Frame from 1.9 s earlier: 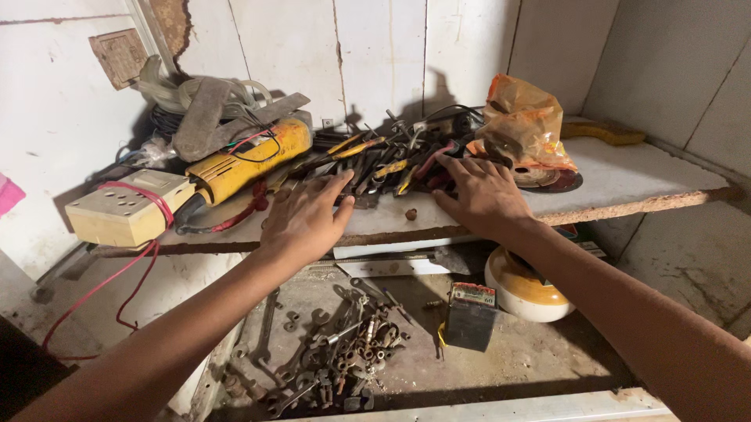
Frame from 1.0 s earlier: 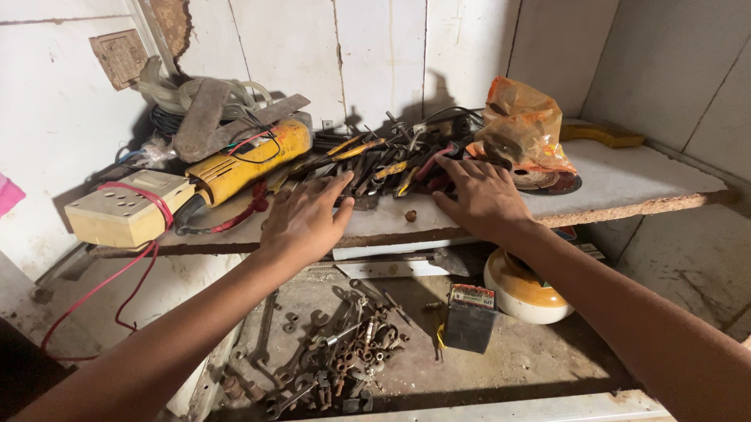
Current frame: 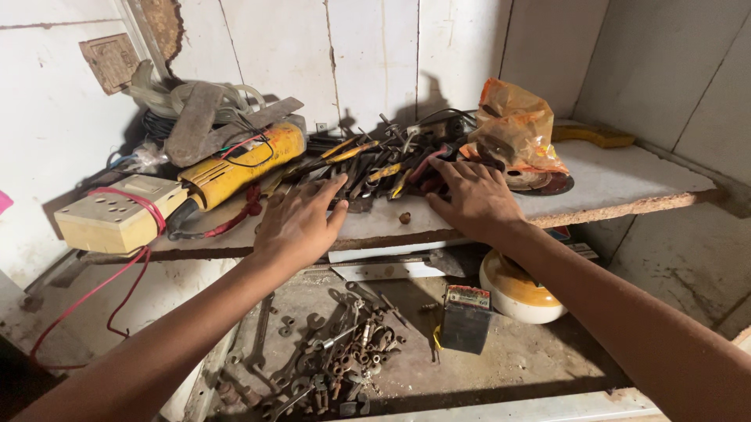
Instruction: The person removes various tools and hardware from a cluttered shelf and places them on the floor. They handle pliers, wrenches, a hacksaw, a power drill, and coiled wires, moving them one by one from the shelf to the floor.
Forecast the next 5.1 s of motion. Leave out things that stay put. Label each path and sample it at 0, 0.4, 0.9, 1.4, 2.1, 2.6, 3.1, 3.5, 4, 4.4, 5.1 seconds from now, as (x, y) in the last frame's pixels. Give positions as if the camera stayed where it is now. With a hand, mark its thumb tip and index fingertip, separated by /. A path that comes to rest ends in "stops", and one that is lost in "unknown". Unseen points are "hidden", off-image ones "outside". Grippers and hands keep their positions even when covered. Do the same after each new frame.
yellow-handled pincers with ring spanner: (400, 179) (400, 179) (400, 179) (400, 179) (393, 175) (388, 173) (399, 162) (396, 165) (391, 170) (351, 145) (429, 178)
red-handled pliers: (429, 164) (429, 164) (429, 164) (429, 164) (429, 164) (429, 164) (429, 164) (435, 158) (437, 165) (460, 153) (482, 195)
left hand: (343, 202)/(337, 171) (343, 202)/(337, 171) (344, 202)/(338, 171) (344, 204)/(337, 172) (416, 190)/(393, 159) (391, 177)/(381, 166) (392, 155)/(379, 149) (410, 188)/(382, 131) (402, 182)/(371, 193) (352, 161)/(347, 170) (439, 182)/(457, 181)
right hand: (429, 200)/(437, 156) (429, 200)/(437, 156) (429, 200)/(438, 157) (430, 200)/(438, 157) (444, 190)/(448, 171) (447, 199)/(447, 176) (447, 190)/(462, 161) (414, 176)/(454, 140) (411, 177)/(440, 166) (420, 184)/(435, 157) (494, 193)/(485, 197)

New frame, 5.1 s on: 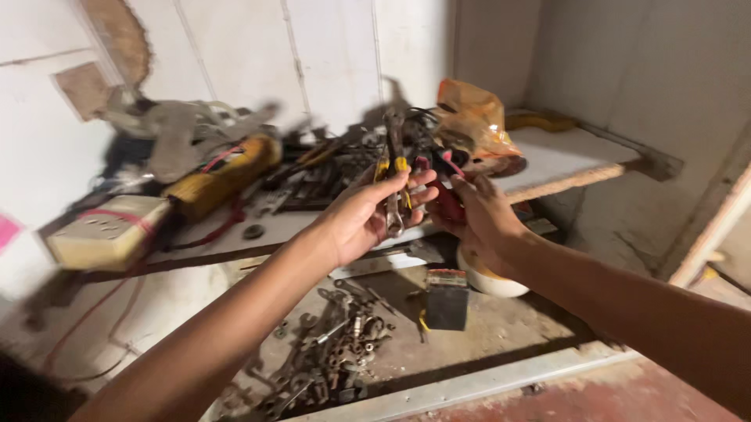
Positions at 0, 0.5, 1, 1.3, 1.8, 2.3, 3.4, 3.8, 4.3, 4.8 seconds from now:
yellow-handled pincers with ring spanner: (395, 170) (684, 417) outside outside stops
red-handled pliers: (445, 182) outside outside outside stops
yellow-painted chisel: hidden hidden hidden hidden hidden hidden (300, 141) (272, 137) (321, 133) (325, 131)
bunch of drill bit and metal clamps: hidden hidden hidden hidden hidden hidden (374, 153) (400, 144) (407, 125) (377, 78)
left hand: (403, 172)/(420, 170) outside outside outside (537, 280)/(544, 255) (341, 165)/(308, 143) (318, 152)/(309, 151) (295, 124)/(287, 131) (347, 114)/(329, 113) (349, 110)/(339, 100)
right hand: (456, 179)/(449, 184) outside outside outside (576, 310)/(562, 294) (410, 176)/(415, 159) (365, 168)/(370, 153) (419, 144)/(413, 139) (433, 138)/(436, 137) (387, 97)/(399, 94)

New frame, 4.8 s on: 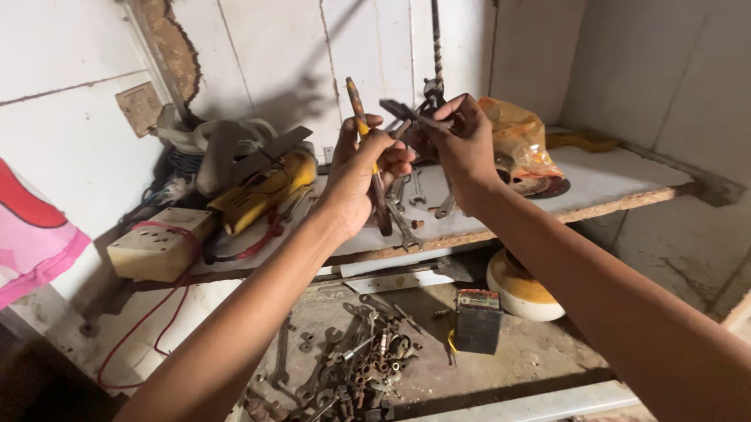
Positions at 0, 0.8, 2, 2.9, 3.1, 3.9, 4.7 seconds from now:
yellow-painted chisel: (368, 156) outside outside outside stops
bunch of drill bit and metal clamps: (429, 108) outside outside outside stops
left hand: (390, 133)/(379, 122) outside outside (546, 283)/(557, 247) (421, 212)/(410, 184) (364, 192)/(343, 193) (356, 198)/(337, 197)
right hand: (426, 119)/(439, 117) outside outside (587, 297)/(571, 264) (474, 247)/(465, 227) (403, 205)/(411, 206) (402, 207)/(411, 207)

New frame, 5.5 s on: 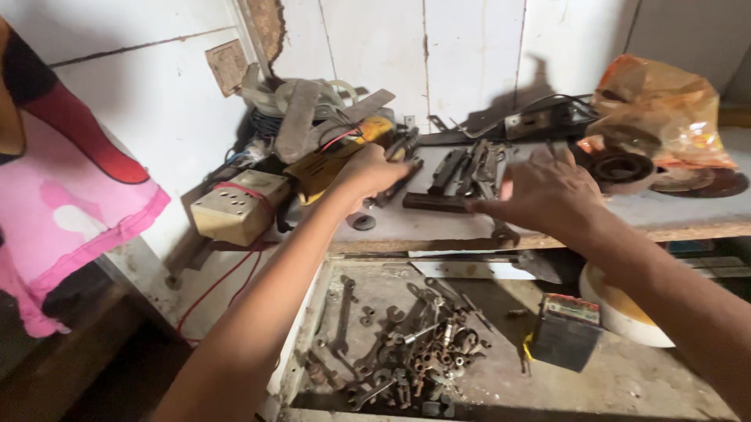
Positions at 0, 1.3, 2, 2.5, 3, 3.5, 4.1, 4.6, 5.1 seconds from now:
bunch of rusty and wooden-handled tools: (397, 162) outside outside outside stops
silver open-end wrench: (495, 213) outside outside outside stops
dark metal file: hidden hidden hidden hidden hidden (449, 168) (441, 158) (442, 145) (720, 312)
dull steel open-end wrench: hidden hidden hidden hidden hidden hidden (508, 167) (550, 188) outside
left hand: (410, 170)/(392, 173) outside outside outside (715, 317)/(709, 305) (453, 165)/(411, 154) (444, 169)/(407, 145) (444, 152)/(422, 139) outside/(745, 269)
right hand: (474, 203)/(513, 197) outside outside outside outside/(737, 353) (514, 173)/(526, 162) (482, 181)/(512, 188) (545, 118)/(541, 134) outside

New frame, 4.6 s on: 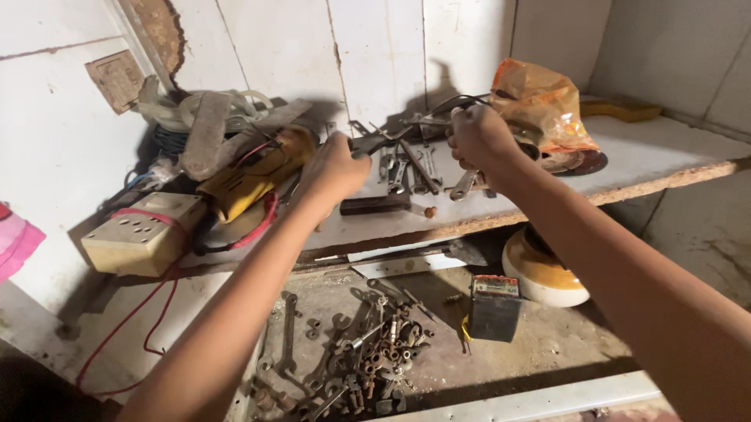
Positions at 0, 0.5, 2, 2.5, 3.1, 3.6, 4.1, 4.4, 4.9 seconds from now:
dark metal file: (366, 145) (600, 263) outside stops
dull steel open-end wrench: (467, 176) outside outside hidden hidden hidden hidden hidden hidden
steel try square: (375, 204) (375, 204) (375, 204) (375, 204) (386, 183) (342, 175) (314, 110) (312, 116) (319, 127)
left hand: (370, 152)/(348, 141) (628, 207)/(615, 225) outside (611, 250)/(606, 215) (387, 202)/(368, 183) (372, 152)/(358, 169) (304, 124)/(298, 152) (307, 124)/(301, 153) (324, 131)/(313, 160)
right hand: (455, 112)/(453, 128) outside outside (716, 330)/(711, 305) (458, 208)/(458, 184) (406, 180)/(437, 183) (412, 175)/(441, 167) (424, 158)/(429, 167) (392, 185)/(428, 172)

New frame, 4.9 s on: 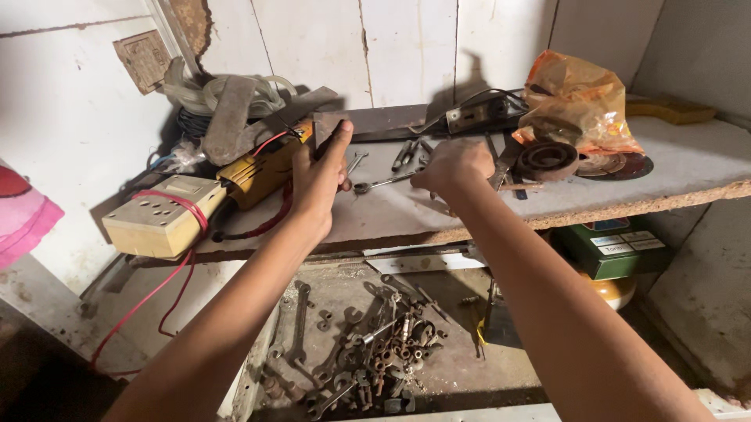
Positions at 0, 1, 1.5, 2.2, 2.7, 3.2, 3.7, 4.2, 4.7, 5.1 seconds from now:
steel try square: (346, 124) (358, 127) (344, 106) outside outside outside outside outside stops
bunch of wrenches and thin file: (428, 170) (425, 159) (470, 166) outside outside outside outside stops
left hand: (349, 127)/(335, 156) (351, 128)/(345, 153) (328, 117)/(322, 149) outside outside outside outside outside outside/(723, 406) (587, 222)/(590, 207)
right hand: (413, 184)/(451, 173) (434, 169)/(445, 164) (457, 129)/(462, 157) outside outside outside outside outside outside (653, 258)/(633, 227)

